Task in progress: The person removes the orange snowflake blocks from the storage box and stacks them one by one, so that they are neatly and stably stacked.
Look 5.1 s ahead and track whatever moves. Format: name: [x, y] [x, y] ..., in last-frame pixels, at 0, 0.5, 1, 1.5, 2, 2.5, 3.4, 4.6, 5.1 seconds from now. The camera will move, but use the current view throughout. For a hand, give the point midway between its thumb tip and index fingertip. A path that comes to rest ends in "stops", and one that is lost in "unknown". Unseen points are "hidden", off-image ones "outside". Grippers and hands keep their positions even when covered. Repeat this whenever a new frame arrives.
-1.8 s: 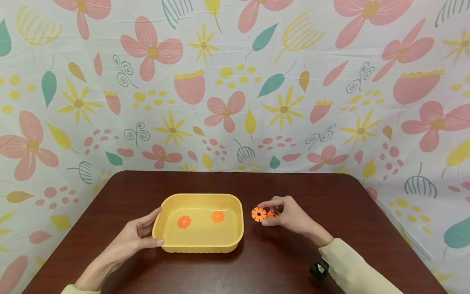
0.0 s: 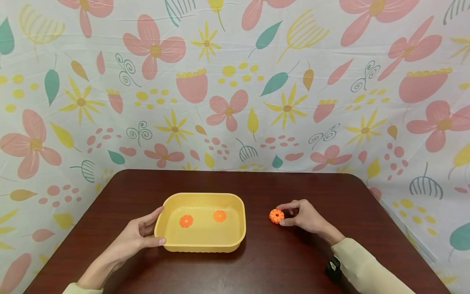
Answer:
orange snowflake block: [220, 216] [220, 216] [220, 216] [220, 216] [220, 216] [220, 216] [220, 216] [209, 221] [206, 224]
right hand: [286, 215] [286, 215] [281, 214] [257, 215] [239, 218] [226, 217] [221, 221] [214, 225] [213, 225]

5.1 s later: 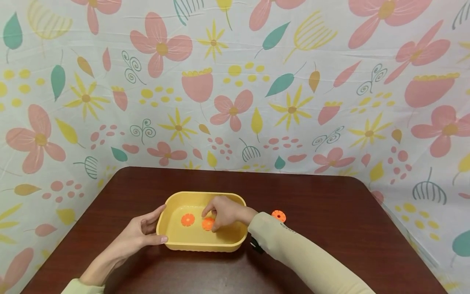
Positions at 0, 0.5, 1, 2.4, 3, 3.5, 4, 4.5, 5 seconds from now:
orange snowflake block: [209, 224] [206, 225] [206, 225] [204, 225] [206, 221] [214, 218] [224, 215] [241, 211] [265, 209]
right hand: [215, 225] [214, 227] [217, 227] [214, 225] [215, 222] [222, 219] [233, 216] [251, 212] [274, 210]

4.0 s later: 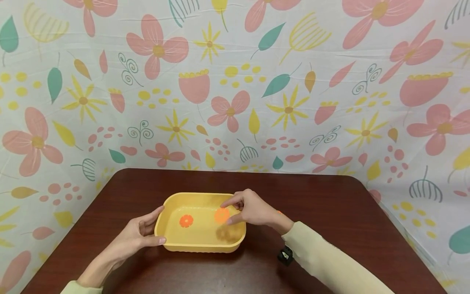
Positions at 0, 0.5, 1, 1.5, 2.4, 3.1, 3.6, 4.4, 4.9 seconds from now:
orange snowflake block: [222, 216] [238, 211] [263, 208] [276, 212] [278, 215] stops
right hand: [231, 216] [249, 212] [272, 210] [285, 213] [287, 215] [287, 216] [287, 216] [282, 215] [256, 216]

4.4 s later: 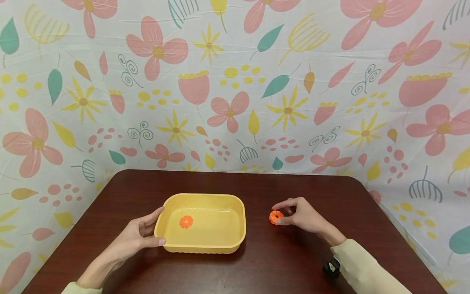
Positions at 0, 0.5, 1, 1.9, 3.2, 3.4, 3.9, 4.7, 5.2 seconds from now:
orange snowflake block: [186, 221] [186, 221] [186, 221] [186, 221] [189, 230] [192, 229] [200, 227] stops
right hand: [282, 216] [255, 217] [225, 223] [200, 226] [199, 232] [202, 230] [210, 228] stops

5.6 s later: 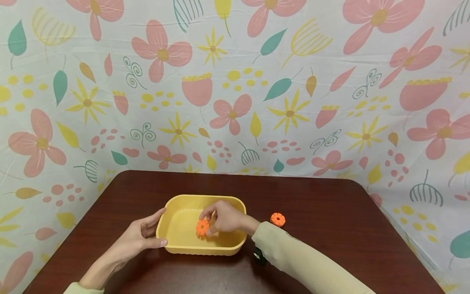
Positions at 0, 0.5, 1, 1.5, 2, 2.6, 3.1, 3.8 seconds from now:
orange snowflake block: [203, 227] [204, 223] [210, 221] [225, 219] [245, 217] [268, 216] [278, 217] [279, 218]
right hand: [212, 228] [213, 225] [219, 221] [233, 219] [254, 218] [277, 217] [287, 218] [288, 218]

